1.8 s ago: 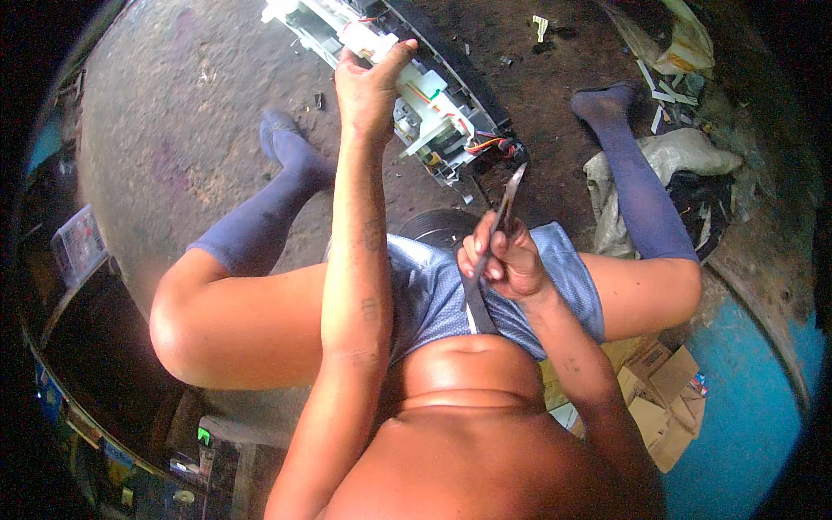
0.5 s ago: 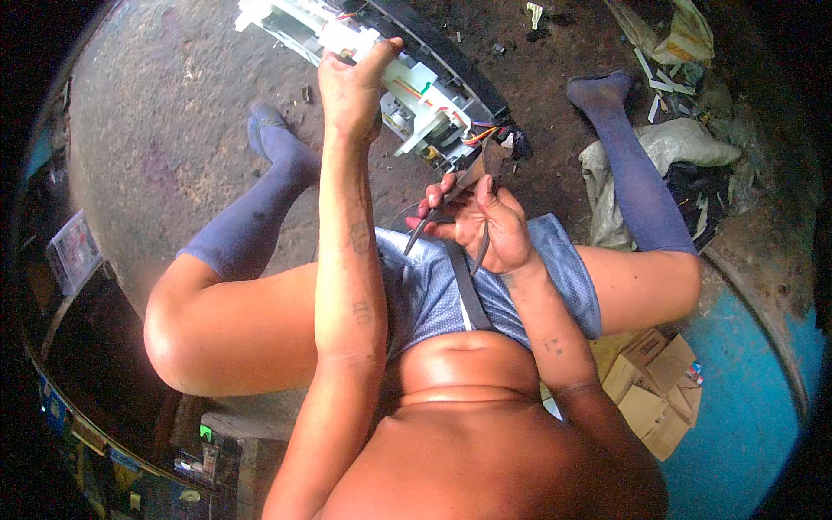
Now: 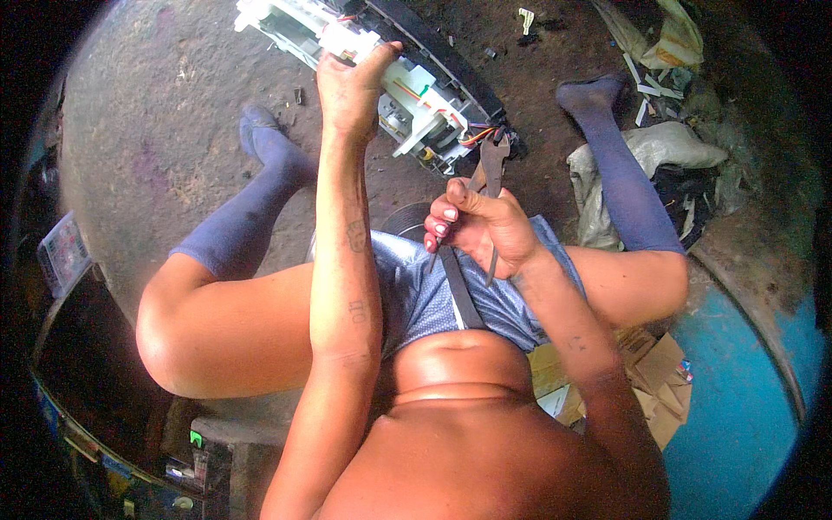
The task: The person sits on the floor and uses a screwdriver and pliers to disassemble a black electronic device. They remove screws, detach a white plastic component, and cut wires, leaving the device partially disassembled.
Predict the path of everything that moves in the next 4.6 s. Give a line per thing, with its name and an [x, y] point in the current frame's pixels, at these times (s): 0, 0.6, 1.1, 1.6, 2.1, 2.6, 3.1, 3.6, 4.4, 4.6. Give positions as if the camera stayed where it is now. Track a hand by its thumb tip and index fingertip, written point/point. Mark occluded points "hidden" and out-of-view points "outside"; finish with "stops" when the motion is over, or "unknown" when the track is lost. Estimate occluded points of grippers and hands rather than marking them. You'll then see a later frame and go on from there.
black printer chassis: [400, 71] [400, 68] [408, 70] [396, 52] [391, 53] [402, 65] [404, 71] [397, 59] stops
metal cutting pliers: [484, 186] [515, 191] [506, 202] [537, 183] [543, 181] [503, 230] [542, 239] [533, 183] [538, 185] [513, 196]
red, orange and yellow wire bundle: [478, 136] [478, 136] [478, 136] [478, 136] [482, 138] [468, 182] [480, 170] [480, 170] [480, 170] [473, 167]
left hand: [396, 46]/[371, 30] [406, 43]/[373, 22] [390, 38]/[369, 28] [392, 51]/[363, 29] [400, 54]/[373, 31] [403, 46]/[374, 29] [391, 40]/[369, 27] [402, 47]/[369, 26] stops
right hand: [460, 181]/[460, 201] [503, 212]/[489, 213] [513, 218]/[476, 224] [549, 180]/[511, 213] [556, 173]/[525, 213] [515, 246]/[522, 235] [550, 261]/[526, 267] [542, 184]/[524, 212] [532, 201]/[540, 226] [508, 216]/[518, 239]

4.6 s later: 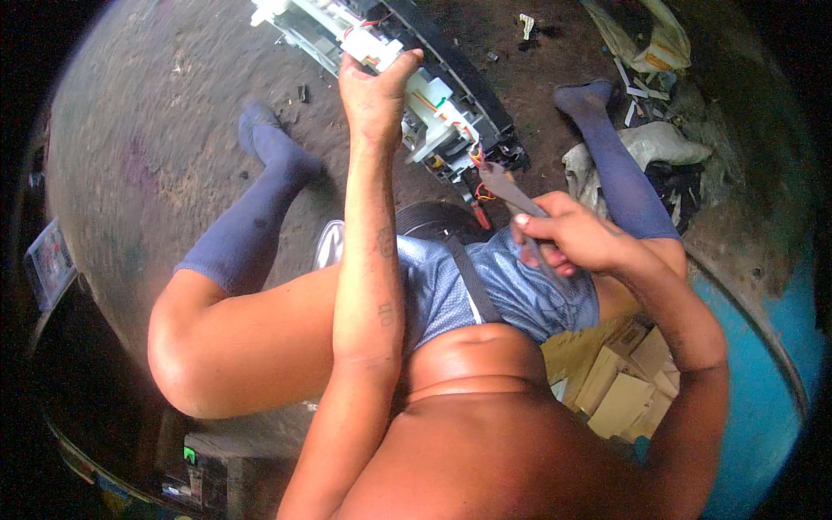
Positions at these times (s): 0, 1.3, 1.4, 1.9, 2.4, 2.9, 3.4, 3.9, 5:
black printer chassis: [419, 73] [423, 68] [419, 69] [413, 72] [410, 76] [440, 41] [440, 41] [433, 27] [422, 37]
metal cutting pliers: [517, 203] [494, 183] [495, 183] [506, 181] [509, 177] [515, 206] [499, 255] [491, 16] [450, 30]
long white plastic bracket: [406, 73] [409, 68] [409, 68] [423, 62] [430, 59] [456, 62] [415, 48] [377, 57] [308, 117]
red, orange and yellow wire bundle: [481, 175] [472, 135] [472, 135] [484, 129] [483, 128] [524, 172] [434, 164] [444, 175] [391, 204]
left hand: [419, 55]/[381, 33] [425, 53]/[393, 31] [431, 49]/[397, 29] [445, 47]/[409, 36] [452, 42]/[414, 28] [459, 51]/[451, 14] [421, 71]/[429, 25] [389, 36]/[397, 67] [283, 40]/[314, 46]
right hand: [514, 221]/[522, 242] [510, 191]/[472, 210] [510, 186]/[469, 210] [511, 173]/[487, 206] [497, 173]/[509, 210] [494, 221]/[497, 228] [496, 261]/[490, 245] [465, 41]/[500, 11] [437, 43]/[464, 23]

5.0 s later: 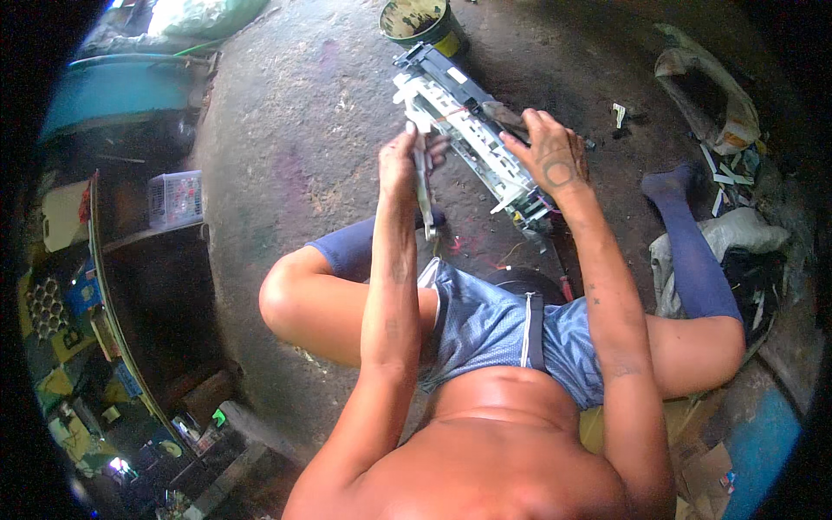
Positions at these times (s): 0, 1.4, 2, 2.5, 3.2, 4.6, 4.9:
black printer chassis: [478, 136] [464, 140] [461, 141] [459, 143] [453, 148] [474, 138] [470, 138]
metal cutting pliers: [515, 125] [497, 134] [499, 132] [497, 133] [491, 139] [518, 117] [518, 118]
long white plastic bracket: [421, 175] [430, 190] [419, 176] [407, 176] [393, 170] [353, 188] [338, 193]
red, orange and yellow wire bundle: [462, 244] [455, 255] [474, 239] [466, 229] [460, 222] [425, 219] [417, 208]
left hand: [407, 121]/[429, 127] [420, 151]/[438, 159] [395, 147]/[419, 149] [376, 153]/[395, 150] [355, 152]/[384, 141] [319, 174]/[341, 171] [301, 191]/[322, 184]
right hand: [504, 136]/[526, 118] [491, 149]/[511, 129] [489, 149]/[511, 131] [489, 151]/[510, 132] [482, 158]/[503, 137] [506, 132]/[530, 112] [504, 135]/[531, 120]

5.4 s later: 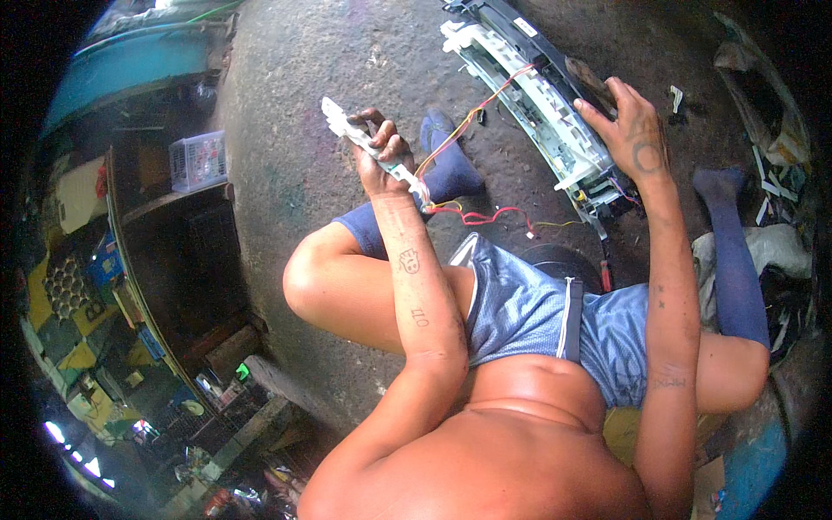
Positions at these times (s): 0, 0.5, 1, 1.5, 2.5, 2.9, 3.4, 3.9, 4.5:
black printer chassis: [542, 101] [545, 104] [547, 104] [591, 85] [603, 87] stops
metal cutting pliers: [594, 86] [600, 86] [607, 84] [666, 63] [599, 218] [580, 221] [583, 234] [604, 216] [644, 213]
long white plastic bracket: [377, 151] [327, 166] [361, 171] [414, 148] [448, 140] [431, 169] [446, 200] [481, 207] [493, 145]
red, orange and yellow wire bundle: [455, 208] [436, 200] [463, 194] [540, 143] [571, 142] [560, 162] [563, 154] [589, 132] [615, 171]
left hand: [349, 129]/[348, 117] [285, 153]/[297, 141] [292, 171]/[319, 143] [346, 149]/[380, 132] [391, 147]/[434, 117] [381, 189]/[441, 149] [389, 231]/[458, 184] [448, 228]/[496, 208] [391, 142]/[459, 139]
right hand: [581, 100]/[608, 91] [584, 99]/[610, 82] [587, 101]/[618, 86] [648, 70]/[675, 66] [596, 257]/[573, 231] [587, 262]/[560, 234] [594, 271]/[557, 260] [618, 252]/[578, 238] [661, 237]/[642, 198]

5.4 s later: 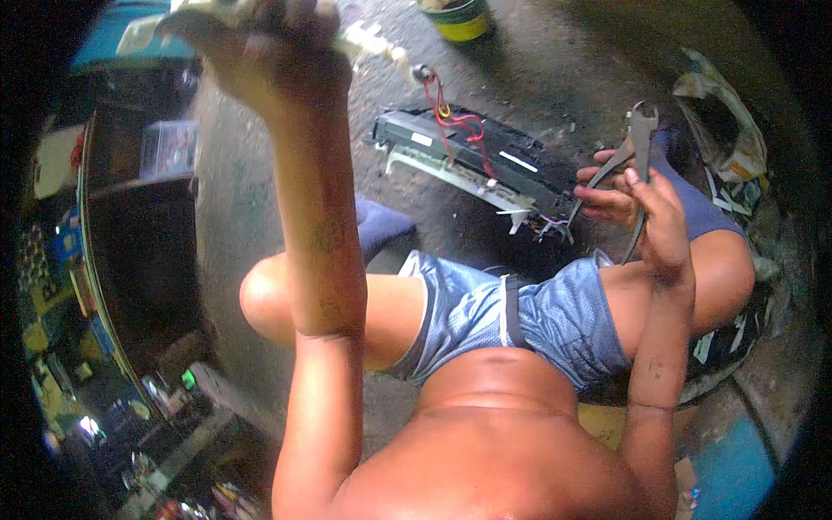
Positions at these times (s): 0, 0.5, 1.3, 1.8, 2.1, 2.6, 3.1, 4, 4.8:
black printer chassis: [474, 166] [466, 191] [464, 180] [472, 181] stops
metal cutting pliers: [630, 162] [582, 169] [612, 185] [550, 209] [459, 205] [413, 237] [432, 231] [439, 271] [433, 276]
long white plastic bracket: [279, 19] [363, 91] [403, 75] [393, 143] [369, 226] [378, 226] [397, 204] [357, 216] [360, 211]
red, orange and yellow wire bundle: [450, 114] [421, 180] [417, 174] [437, 213] [439, 251] [432, 254] [448, 246] [435, 241] [436, 240]
left hand: [159, 43]/[226, 1] [301, 12]/[348, 46] [414, 43]/[416, 62] [393, 128]/[393, 124] [355, 215]/[361, 211] [390, 233]/[399, 235] [402, 215]/[416, 230] [365, 218]/[377, 219] [375, 230]/[381, 223]
right hand: [632, 169]/[602, 156] [567, 182]/[567, 187] [583, 197]/[592, 201] [537, 230]/[540, 224] [438, 241]/[450, 226] [411, 268]/[413, 242] [432, 256]/[435, 237] [441, 284]/[443, 294] [436, 284]/[436, 303]

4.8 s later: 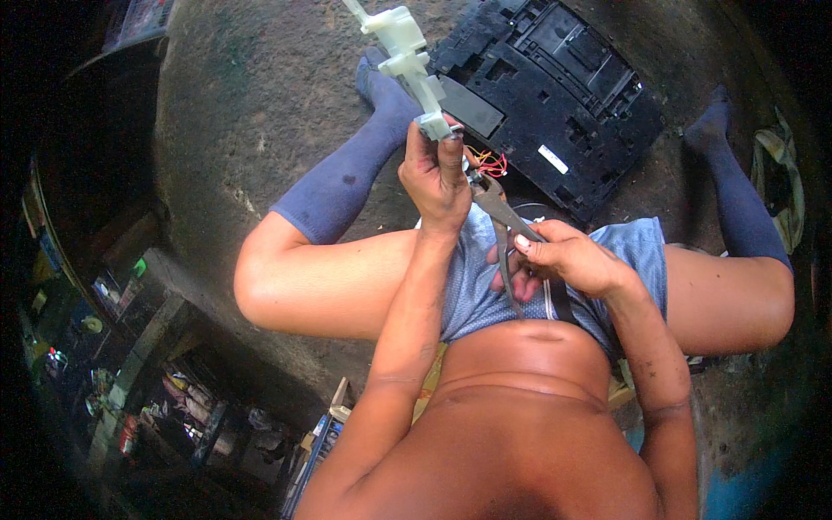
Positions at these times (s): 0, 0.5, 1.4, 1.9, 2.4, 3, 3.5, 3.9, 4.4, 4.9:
black printer chassis: [543, 101] [543, 101] [543, 101] [543, 101] [543, 101] [543, 101] [543, 101] [543, 101] [530, 102] [642, 92]
metal cutting pliers: [507, 224] [522, 206] [615, 119] [588, 118] [588, 118] [588, 118] [588, 118] [588, 118] [567, 119] [667, 119]
long white plastic bracket: [426, 97] [422, 91] [377, 91] [389, 83] [420, 73] [770, 342] [687, 366] hidden hidden hidden
red, orange and yellow wire bundle: [490, 164] [499, 150] [515, 174] [515, 174] [515, 174] [515, 174] [515, 174] [515, 174] [499, 174] [549, 133]
left hand: [452, 135]/[448, 124] [457, 140]/[453, 124] [375, 108]/[412, 97] [375, 98]/[416, 88] [404, 92]/[450, 91] [482, 394]/[528, 303] [557, 162]/[546, 140] [540, 140]/[541, 100] [464, 17]/[417, 21] outside
right hand: [514, 238]/[494, 256] [494, 239]/[505, 238] [598, 133]/[604, 132] [543, 172]/[557, 160] [612, 169]/[624, 165] [764, 342]/[765, 326] [691, 366]/[686, 367] [725, 203]/[722, 204] [611, 127]/[613, 147] [700, 157]/[677, 142]

